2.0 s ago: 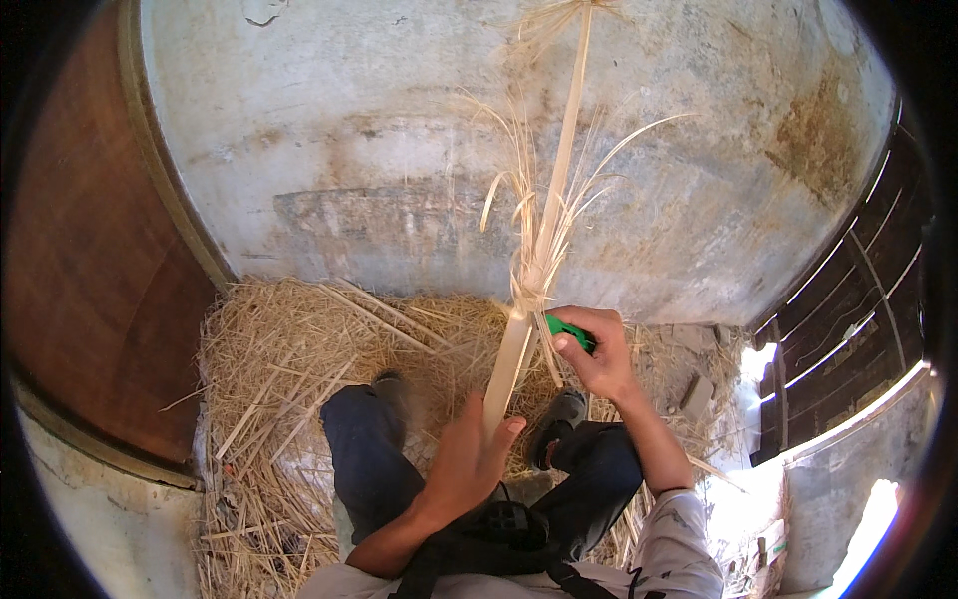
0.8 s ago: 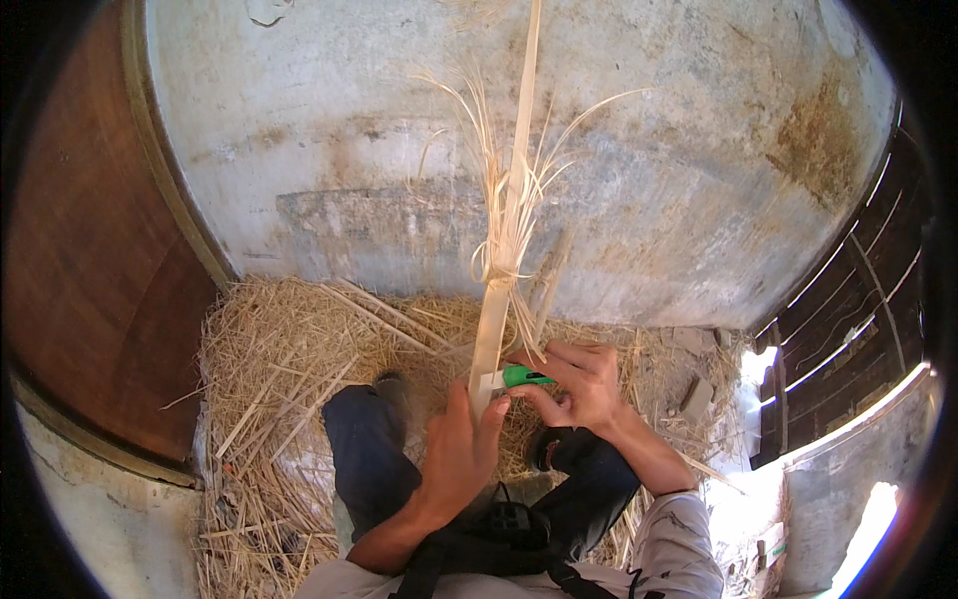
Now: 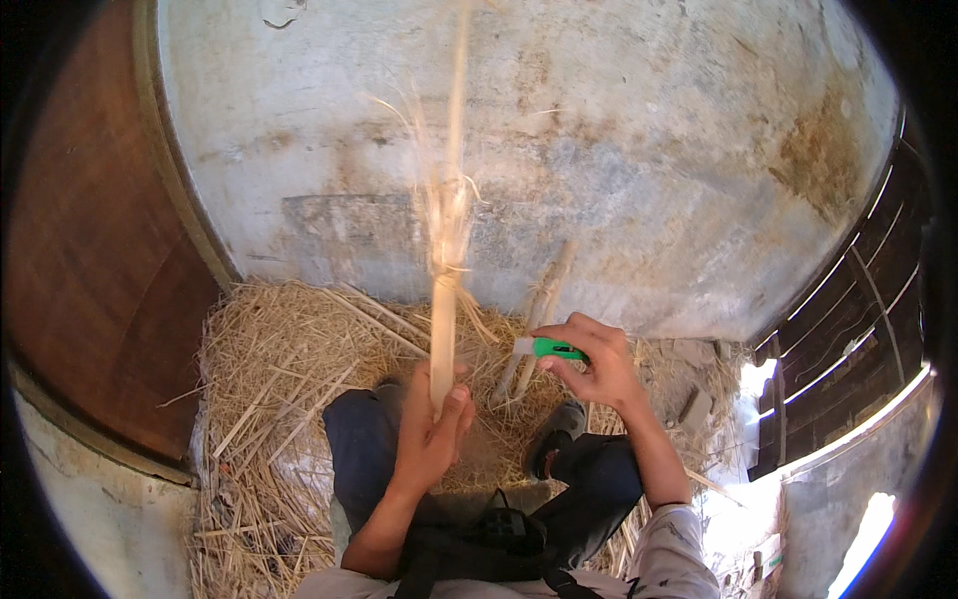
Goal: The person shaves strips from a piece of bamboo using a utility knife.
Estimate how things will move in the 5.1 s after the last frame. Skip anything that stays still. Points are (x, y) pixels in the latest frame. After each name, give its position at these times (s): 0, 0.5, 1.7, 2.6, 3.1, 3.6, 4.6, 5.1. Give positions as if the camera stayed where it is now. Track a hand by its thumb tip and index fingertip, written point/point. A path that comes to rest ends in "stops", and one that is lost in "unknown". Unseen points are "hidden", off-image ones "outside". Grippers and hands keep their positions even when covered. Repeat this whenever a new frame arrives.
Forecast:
bamboo strip with frayed shavings: (451, 210) (505, 200) (579, 231) (566, 234) (560, 224) (562, 228) (538, 206) (567, 222)
green utility knife: (551, 349) (571, 353) (554, 353) (555, 345) (548, 363) (549, 363) (536, 371) (542, 372)
left hand: (461, 386)/(464, 371) (462, 377)/(482, 359) (502, 404)/(499, 425) (502, 420)/(490, 433) (497, 407)/(487, 423) (502, 415)/(488, 428) (486, 409)/(480, 420) (498, 411)/(488, 427)
right hand: (541, 362)/(542, 337) (536, 369)/(542, 331) (541, 365)/(551, 344) (541, 352)/(554, 332) (532, 376)/(539, 354) (531, 376)/(544, 350) (523, 383)/(529, 361) (526, 385)/(537, 359)

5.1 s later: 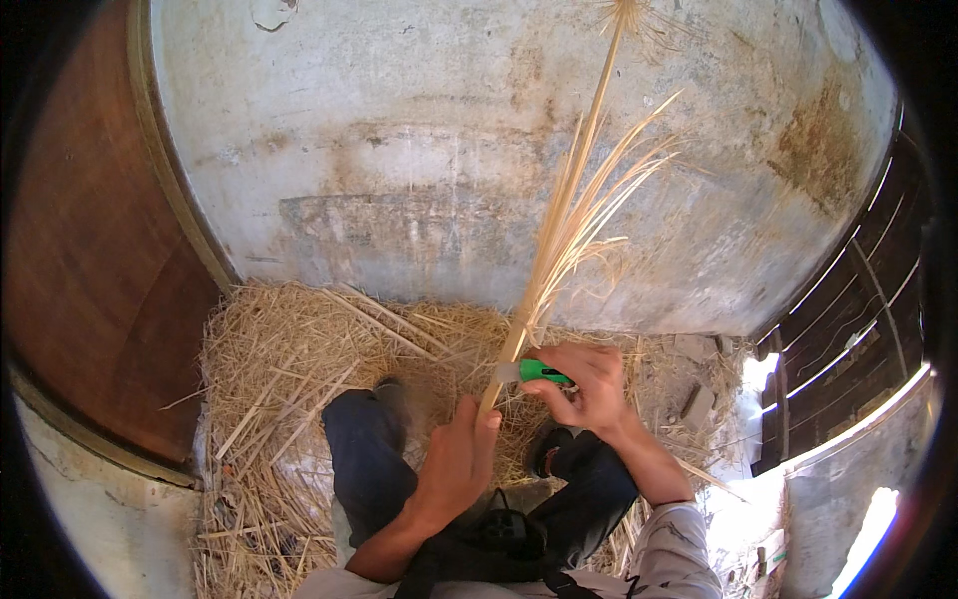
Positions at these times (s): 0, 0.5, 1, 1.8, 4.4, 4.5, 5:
bamboo strip with frayed shavings: (558, 219) (556, 224) (549, 234) (538, 236) (486, 242) (469, 238) (428, 261)
green utility knife: (536, 371) (540, 354) (545, 353) (543, 334) (508, 414) (544, 396) (586, 367)
left hand: (492, 411)/(482, 426) (498, 417)/(486, 425) (486, 405)/(482, 418) (494, 418)/(483, 427) (381, 427)/(382, 450) (390, 418)/(394, 446) (402, 435)/(411, 460)
right hand: (519, 385)/(530, 358) (527, 366)/(539, 345) (525, 367)/(528, 352) (528, 340)/(542, 321) (492, 424)/(498, 406) (531, 400)/(530, 392) (591, 370)/(572, 379)

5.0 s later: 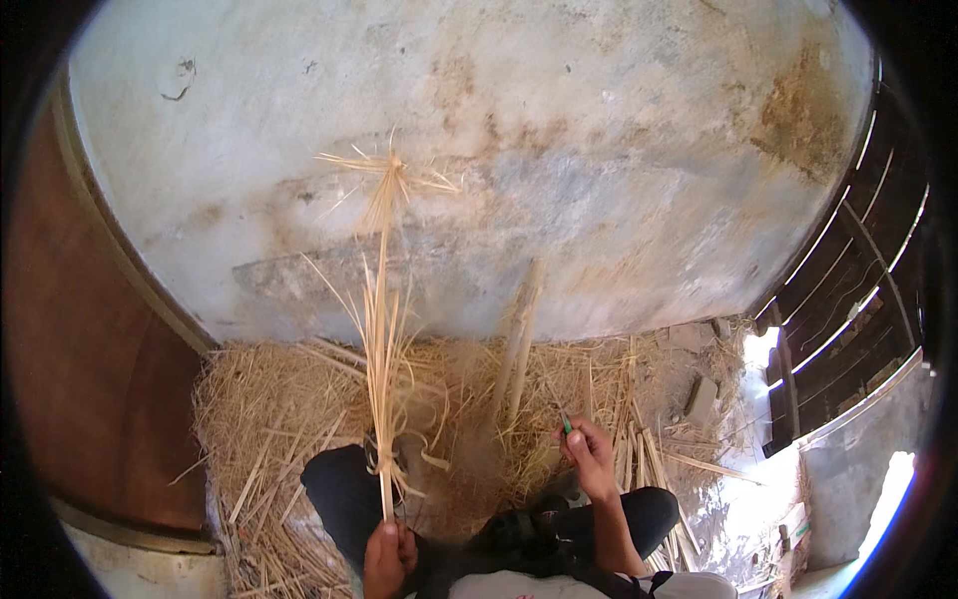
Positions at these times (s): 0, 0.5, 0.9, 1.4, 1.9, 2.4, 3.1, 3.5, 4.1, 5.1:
bamboo strip with frayed shavings: (380, 332) (461, 291) (528, 292) (644, 289) (671, 287) (567, 303) (566, 325) (609, 379) (498, 345) (503, 383)
green utility knife: (566, 425) (588, 445) (582, 458) (557, 463) (566, 445) (539, 458) (540, 455) (564, 472) (521, 522) (475, 537)
left hand: (385, 517)/(399, 537) (405, 486)/(420, 506) (475, 488)/(468, 510) (362, 509)/(386, 502) (341, 569)/(352, 569) outside/(354, 598) (205, 580)/(194, 569) (504, 518)/(495, 477) (463, 517)/(457, 500) (457, 556)/(444, 530)
right hand: (570, 432)/(553, 437) (580, 459)/(568, 451) (562, 468)/(553, 444) (521, 461)/(529, 451) (539, 435)/(551, 433) (510, 457)/(527, 450) (513, 452)/(524, 439) (536, 463)/(530, 459) (503, 529)/(507, 499) (459, 546)/(470, 526)

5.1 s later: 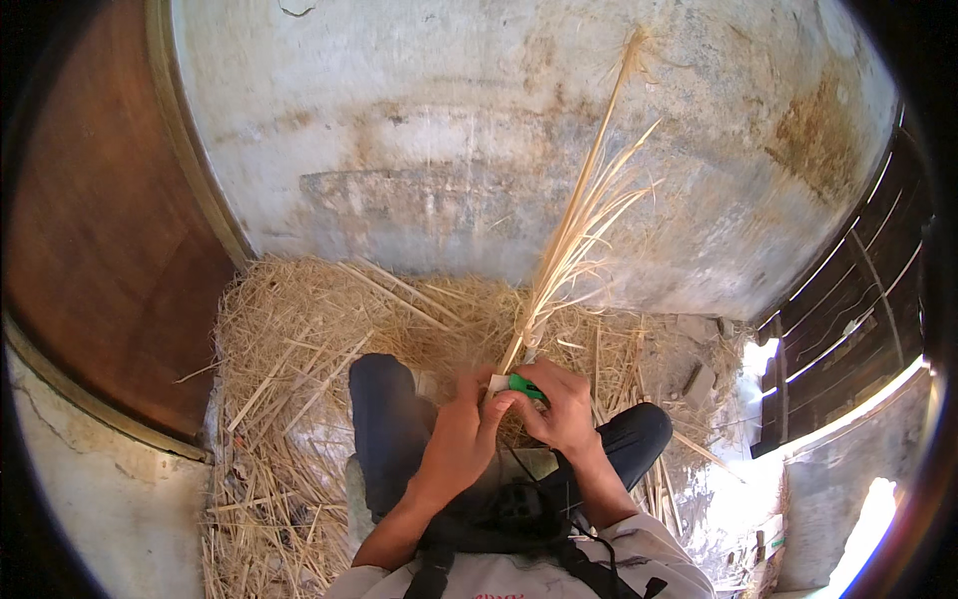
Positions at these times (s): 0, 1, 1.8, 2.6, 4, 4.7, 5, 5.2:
bamboo strip with frayed shavings: (569, 232) (564, 230) (560, 204) (550, 212) (556, 209) (544, 193) (568, 205) (566, 207)
green utility knife: (519, 386) (545, 331) (528, 341) (550, 296) (560, 304) (579, 321) (576, 315) (576, 306)
left hand: (505, 395)/(493, 376) (513, 373)/(498, 368) (507, 344)/(507, 348) (508, 354)/(499, 357) (517, 365)/(506, 367) (490, 327)/(526, 352) (519, 347)/(533, 344) (522, 347)/(509, 320)
right hand: (503, 395)/(517, 374) (523, 336)/(535, 324) (518, 353)/(523, 328) (537, 297)/(546, 282) (539, 305)/(542, 298) (566, 323)/(558, 314) (540, 314)/(547, 303) (539, 304)/(547, 295)

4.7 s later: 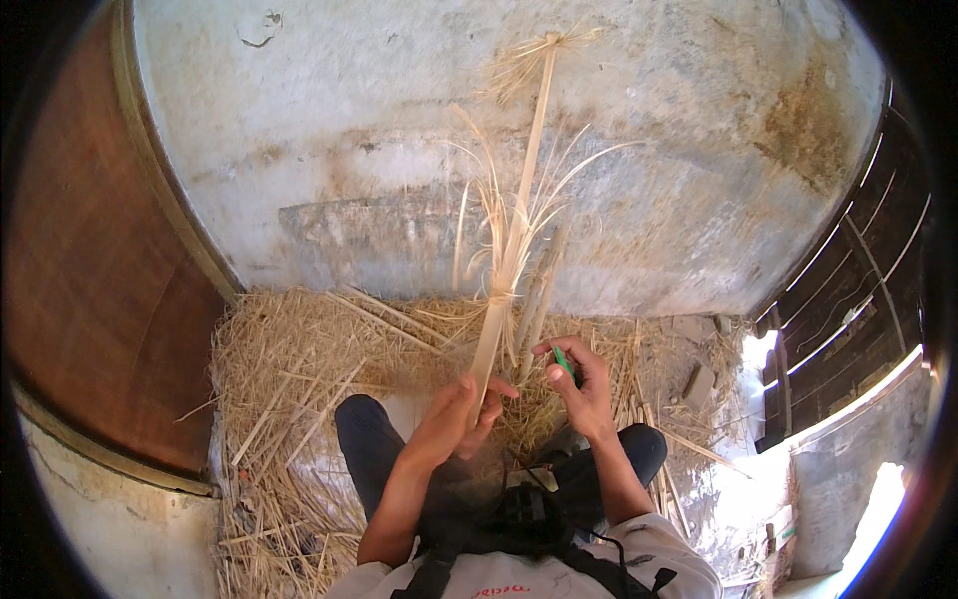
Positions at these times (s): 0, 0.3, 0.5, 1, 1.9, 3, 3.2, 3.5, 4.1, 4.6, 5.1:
bamboo strip with frayed shavings: (518, 228) (544, 238) (542, 241) (551, 237) (551, 226) (534, 216) (533, 205) (536, 210) (548, 234) (559, 230) (516, 196)
green utility knife: (561, 361) (559, 352) (558, 344) (561, 339) (565, 341) (507, 385) (511, 384) (512, 380) (555, 317) (561, 340) (535, 349)
left hand: (470, 375)/(510, 394) (501, 394)/(517, 384) (502, 395)/(490, 365) (481, 390)/(494, 390) (489, 385)/(512, 384) (493, 400)/(482, 393) (492, 401)/(481, 396) (488, 398)/(478, 402) (488, 416)/(484, 424) (500, 405)/(502, 412) (508, 399)/(489, 378)
right hand: (547, 367)/(540, 353) (521, 355)/(529, 341) (519, 345)/(529, 333) (526, 337)/(529, 323) (529, 342)/(532, 321) (501, 396)/(504, 371) (503, 394)/(507, 373) (502, 390)/(510, 368) (539, 320)/(546, 310) (539, 339)/(544, 316) (499, 351)/(499, 345)

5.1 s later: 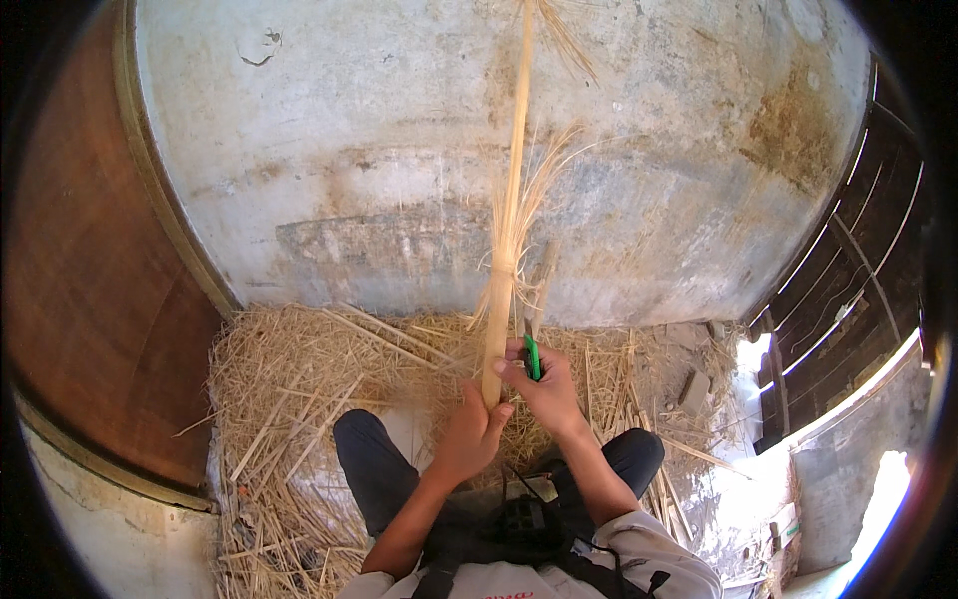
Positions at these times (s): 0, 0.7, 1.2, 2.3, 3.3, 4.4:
bamboo strip with frayed shavings: (510, 210) (362, 381) (432, 430) (436, 425) (436, 441) (449, 440)
green utility knife: (531, 356) (538, 372) (589, 398) (579, 367) (583, 357) (527, 394)
left hand: (507, 405)/(488, 386) (450, 406)/(441, 351) (484, 408)/(468, 398) (513, 404)/(483, 376) (484, 401)/(469, 401) (479, 408)/(463, 394)
right hand: (497, 359)/(497, 353) (557, 369)/(535, 354) (555, 369)/(562, 350) (540, 362)/(531, 346) (544, 348)/(532, 343) (514, 403)/(525, 383)

